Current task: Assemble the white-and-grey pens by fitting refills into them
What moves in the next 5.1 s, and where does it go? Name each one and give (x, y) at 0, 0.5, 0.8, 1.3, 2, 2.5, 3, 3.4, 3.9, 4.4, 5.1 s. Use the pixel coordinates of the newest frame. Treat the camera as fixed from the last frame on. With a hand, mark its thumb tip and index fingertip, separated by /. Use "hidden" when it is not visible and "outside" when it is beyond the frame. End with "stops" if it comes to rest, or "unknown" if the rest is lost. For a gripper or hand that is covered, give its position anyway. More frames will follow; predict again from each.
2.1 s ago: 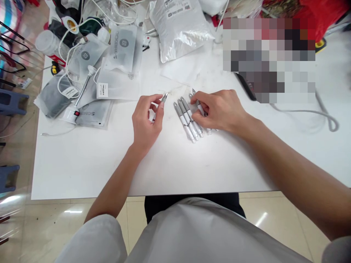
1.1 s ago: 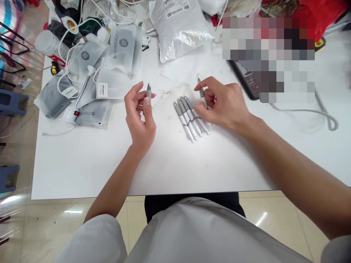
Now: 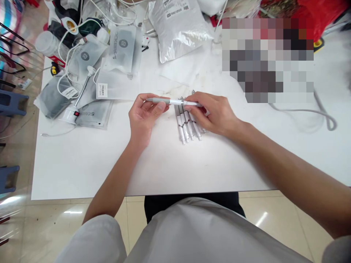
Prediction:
white-and-grey pen: (177, 102) (180, 101) (177, 104) (179, 105) (179, 106) (178, 106) (177, 106) (178, 106) (177, 107) (178, 106) (183, 110)
left hand: (166, 103)/(160, 101) (168, 105)/(163, 103) (162, 105)/(154, 103) (160, 103)/(153, 101) (157, 100)/(153, 102) (161, 100)/(162, 100) (166, 103)/(158, 99) (171, 109)/(160, 93) (166, 104)/(160, 106) (169, 106)/(165, 108) (177, 111)/(176, 114)
right hand: (188, 107)/(184, 105) (190, 108)/(185, 106) (188, 111)/(184, 109) (187, 112)/(185, 110) (186, 112)/(184, 110) (186, 113)/(184, 111) (186, 112)/(184, 111) (186, 112)/(183, 110) (187, 112)/(179, 106) (188, 110)/(180, 107) (184, 114)/(179, 106)

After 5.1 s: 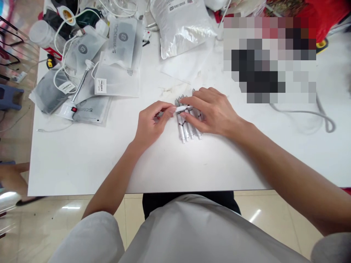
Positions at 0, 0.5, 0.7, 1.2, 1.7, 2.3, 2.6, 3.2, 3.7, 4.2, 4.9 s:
white-and-grey pen: (183, 108) (182, 106) (182, 106) (181, 100) (180, 99) (181, 103) stops
right hand: (184, 113)/(180, 104) (192, 103)/(182, 103) (185, 108)/(179, 102) (193, 99)/(186, 97) (189, 103)/(184, 95) (187, 106)/(180, 98) (185, 107)/(181, 103) (187, 104)/(182, 102) (187, 104)/(182, 99) (189, 103)/(182, 102) (186, 106)/(182, 104)

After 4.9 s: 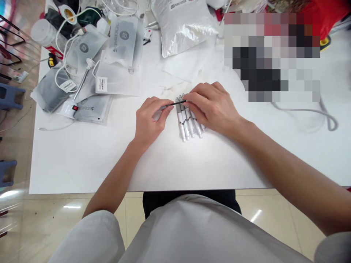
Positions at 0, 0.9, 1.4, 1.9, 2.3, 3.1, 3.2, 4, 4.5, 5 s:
white-and-grey pen: (182, 102) (181, 108) (181, 108) (183, 107) (185, 104) (187, 100) (187, 101) (188, 99) (187, 101) (199, 89)
left hand: (175, 106)/(175, 106) (180, 113)/(177, 109) (181, 113)/(177, 111) (180, 112)/(180, 109) (179, 109)/(176, 100) (173, 104)/(172, 100) (174, 105)/(172, 99) (174, 105)/(170, 99) (172, 104)/(171, 100) (172, 103)/(174, 98)
right hand: (187, 104)/(183, 102) (186, 110)/(178, 108) (186, 110)/(177, 108) (185, 110)/(178, 107) (186, 108)/(181, 104) (187, 105)/(182, 100) (187, 104)/(182, 100) (187, 103)/(182, 100) (187, 103)/(182, 102) (198, 86)/(196, 90)

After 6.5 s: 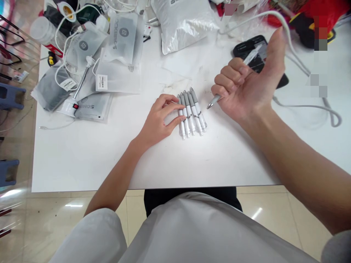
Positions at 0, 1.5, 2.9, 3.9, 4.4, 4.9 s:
white-and-grey pen: (233, 83) (216, 82) (193, 83) (200, 106) (200, 106) (202, 108)
white-and-grey pen: (182, 118) (171, 118) (152, 87) (148, 94) (146, 96) (149, 98)
left hand: (187, 118)/(186, 111) (182, 114)/(180, 110) (151, 90)/(152, 86) (132, 77)/(141, 94) (137, 80)/(146, 98) (138, 80)/(146, 99)
right hand: (271, 29)/(249, 76) (211, 83)/(211, 59) (198, 87)/(196, 83) (195, 90)/(203, 94) (196, 91)/(202, 93) (198, 95)/(203, 96)

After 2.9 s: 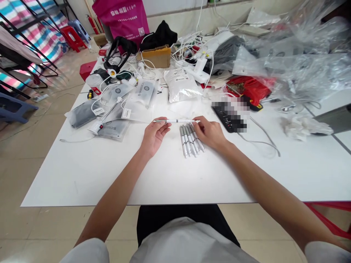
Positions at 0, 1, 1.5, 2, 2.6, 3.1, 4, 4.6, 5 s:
white-and-grey pen: (190, 121) (196, 137) (195, 136) (197, 137) (202, 119) (209, 132) (204, 140) (218, 126) (214, 118)
white-and-grey pen: (167, 121) (163, 125) (162, 126) (164, 128) (166, 128) stops
left hand: (166, 122)/(166, 120) (156, 114)/(157, 123) (157, 116)/(160, 127) (158, 116)/(160, 127) (161, 117)/(162, 127) (161, 117)/(163, 127) stops
right hand: (194, 124)/(193, 122) (192, 126)/(197, 129) (193, 127)/(196, 128) (194, 129)/(197, 130) (195, 124)/(195, 124) (200, 152)/(199, 133) (203, 154)/(192, 142) (207, 144)/(209, 114) (201, 134)/(214, 104)

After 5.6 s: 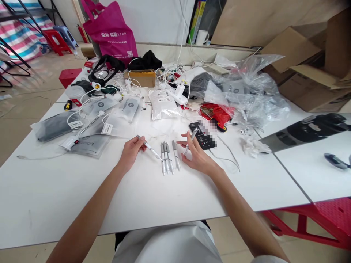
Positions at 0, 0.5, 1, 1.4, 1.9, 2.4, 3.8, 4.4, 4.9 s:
white-and-grey pen: (190, 142) (186, 145) (183, 150) (183, 151) (184, 152) (184, 152) (184, 152) hidden hidden
white-and-grey pen: (149, 147) (149, 147) (148, 147) (150, 148) (149, 154) (153, 156) (153, 156) (148, 153) (143, 155)
left hand: (145, 137)/(146, 145) (145, 137)/(146, 145) (146, 138)/(146, 145) (148, 141)/(149, 145) (146, 142)/(151, 149) (152, 146)/(158, 150) (154, 146)/(154, 153) (146, 139)/(152, 143) (148, 139)/(152, 144)
right hand: (182, 154)/(187, 132) (183, 158)/(183, 134) (179, 166)/(174, 142) (176, 159)/(173, 141) (158, 175)/(149, 168) (160, 175)/(151, 166) (156, 183)/(151, 167) (172, 149)/(171, 144) (166, 154)/(170, 151)

